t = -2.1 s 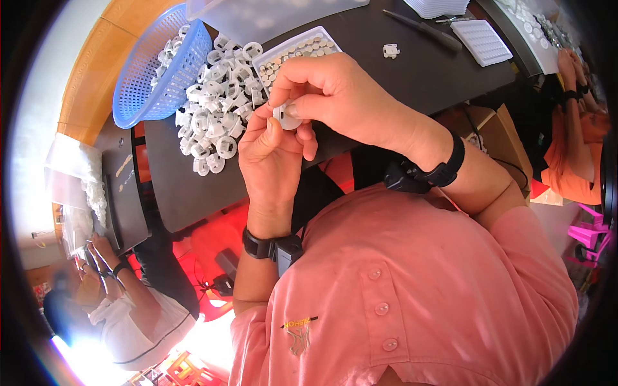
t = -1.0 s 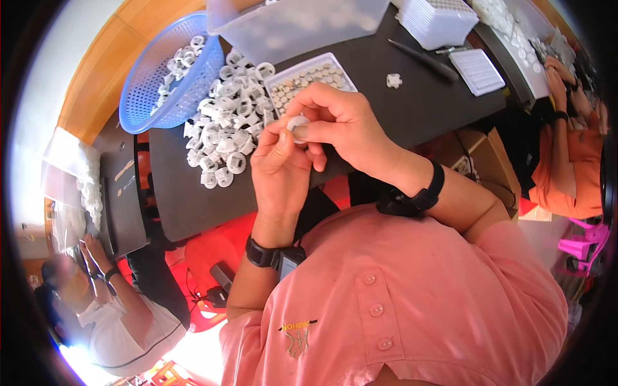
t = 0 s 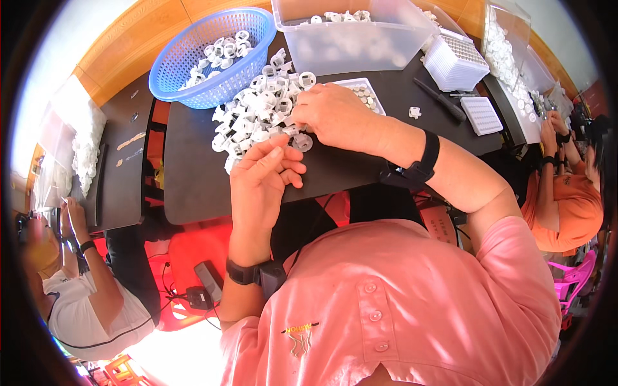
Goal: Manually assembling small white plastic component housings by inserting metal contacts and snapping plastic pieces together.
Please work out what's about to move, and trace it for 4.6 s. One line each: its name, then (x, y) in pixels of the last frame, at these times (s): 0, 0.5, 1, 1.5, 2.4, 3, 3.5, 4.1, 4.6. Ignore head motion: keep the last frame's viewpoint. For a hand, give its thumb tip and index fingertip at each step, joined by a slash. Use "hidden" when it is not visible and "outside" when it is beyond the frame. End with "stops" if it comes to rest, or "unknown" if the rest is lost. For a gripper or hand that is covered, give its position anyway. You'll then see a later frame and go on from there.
round white plastic housing: (293, 129) (334, 142) (354, 148) (360, 155) (367, 158) (353, 157) stops
left hand: (277, 151)/(287, 140) (299, 142)/(314, 131) (332, 142)/(347, 137) (339, 145)/(349, 138) (352, 156)/(363, 149) (340, 161)/(350, 146) (339, 154)/(351, 141) stops
right hand: (312, 122)/(305, 122) (352, 152)/(348, 144) (368, 163)/(369, 150) (369, 158)/(369, 145) (374, 168)/(368, 145) (360, 104)/(353, 100) (359, 104)/(355, 100) (368, 151)/(370, 151) (363, 155)/(370, 157)

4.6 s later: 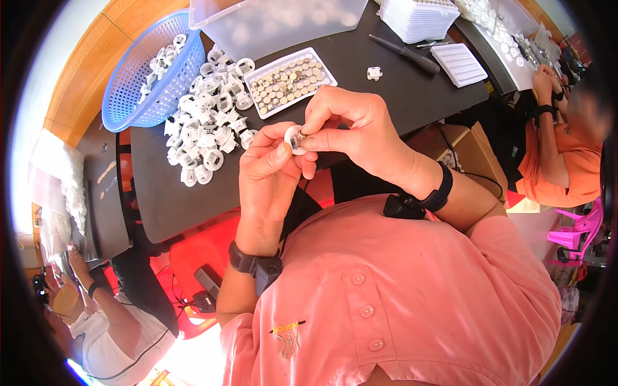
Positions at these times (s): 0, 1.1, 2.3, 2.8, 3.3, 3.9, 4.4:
right hand: (308, 139)/(316, 139) (313, 138)/(317, 135) (311, 145)/(313, 136) (308, 80)/(305, 75) (301, 82)/(295, 81) (300, 83)/(299, 80) (302, 85)/(294, 83)

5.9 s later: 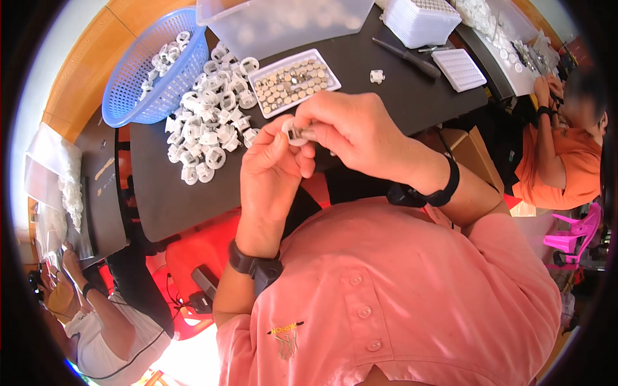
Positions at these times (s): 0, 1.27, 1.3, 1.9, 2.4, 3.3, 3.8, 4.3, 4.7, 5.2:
round white plastic housing: (295, 132) (284, 126) (284, 126) (288, 127) (284, 95) (284, 111) (292, 120) stops
silver button cell: (301, 132) hidden hidden hidden (310, 145) (297, 145) (294, 125) stops
left hand: (276, 130)/(291, 115) (259, 131)/(280, 110) (258, 130)/(279, 109) (264, 132)/(282, 111) (263, 99)/(276, 81) (261, 113)/(276, 96) (277, 126)/(284, 109) (286, 129)/(291, 112) stops
right hand: (314, 127)/(312, 123) (320, 191)/(317, 180) (317, 189)/(315, 179) (353, 205)/(352, 204) (317, 157)/(319, 150) (305, 145)/(308, 139) (304, 120)/(303, 117) (310, 125)/(311, 121) (308, 121)/(310, 121) (307, 121)/(306, 119)

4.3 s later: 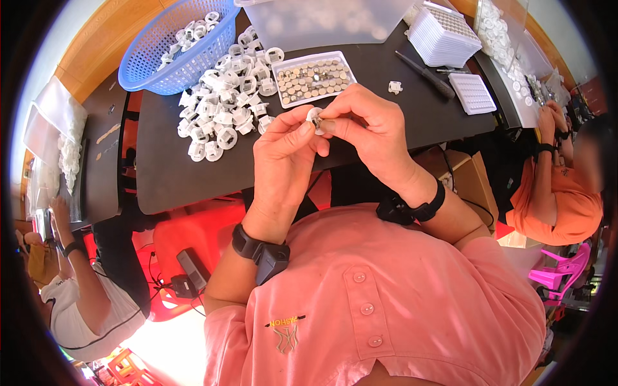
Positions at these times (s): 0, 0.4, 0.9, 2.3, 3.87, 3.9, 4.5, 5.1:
left hand: (305, 123)/(312, 108) (303, 122)/(311, 105) (303, 122)/(309, 105) (300, 118)/(313, 110) (329, 129)/(324, 104) (329, 129)/(325, 103) (332, 133)/(328, 108) (319, 130)/(320, 105)

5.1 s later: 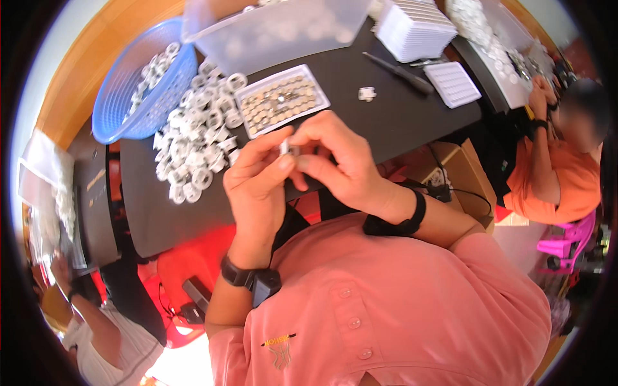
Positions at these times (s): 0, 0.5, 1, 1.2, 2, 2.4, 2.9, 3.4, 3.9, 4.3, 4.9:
round white plastic housing: (288, 149) (287, 152) (297, 153) (282, 153) (279, 159) (281, 159) (282, 160) (281, 159) (281, 160) (280, 160) (281, 154)
small white plastic cover: (367, 94) (367, 94) (367, 94) (367, 94) (364, 91) (363, 118) (350, 114) (353, 120) (356, 118) (356, 120) (354, 148)
left hand: (289, 159)/(287, 131) (275, 157)/(279, 139) (276, 152)/(298, 135) (263, 156)/(280, 137) (258, 165)/(279, 145) (261, 165)/(278, 144) (262, 166)/(280, 145) (261, 167)/(278, 144) (260, 166)/(276, 142) (260, 166)/(276, 142) (259, 158)/(276, 137)
right hand: (303, 154)/(300, 145) (295, 165)/(286, 141) (304, 167)/(297, 145) (323, 139)/(316, 121) (370, 89)/(367, 85) (362, 120)/(359, 115) (363, 112)/(365, 106) (358, 118)/(365, 115) (380, 114)/(383, 111) (366, 127)/(363, 122) (360, 151)/(367, 145)

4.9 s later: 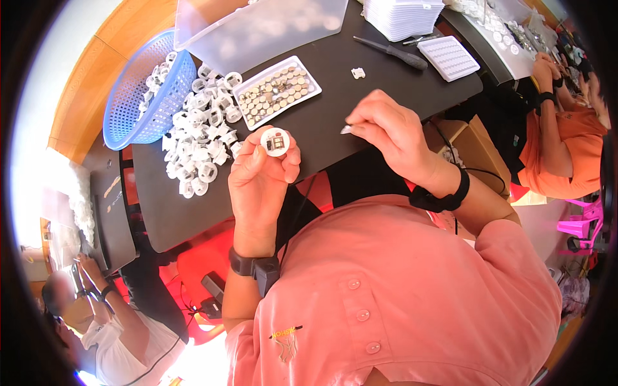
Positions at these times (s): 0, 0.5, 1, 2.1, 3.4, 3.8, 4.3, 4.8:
small white plastic cover: (347, 129) (277, 136) (275, 137) (276, 136) hidden hidden hidden (275, 136)
left hand: (255, 148)/(270, 127) (256, 143)/(272, 123) (255, 141)/(270, 123) (258, 139)/(274, 123) (268, 148)/(280, 129) (266, 151)/(275, 127) (261, 147)/(274, 127) (258, 142)/(265, 121)
right hand: (354, 132)/(360, 125) (284, 126)/(289, 131) (281, 128)/(286, 133) (283, 127)/(289, 132) (282, 137)/(275, 119) (281, 136)/(274, 114) (277, 135)/(270, 115) (288, 133)/(290, 123)

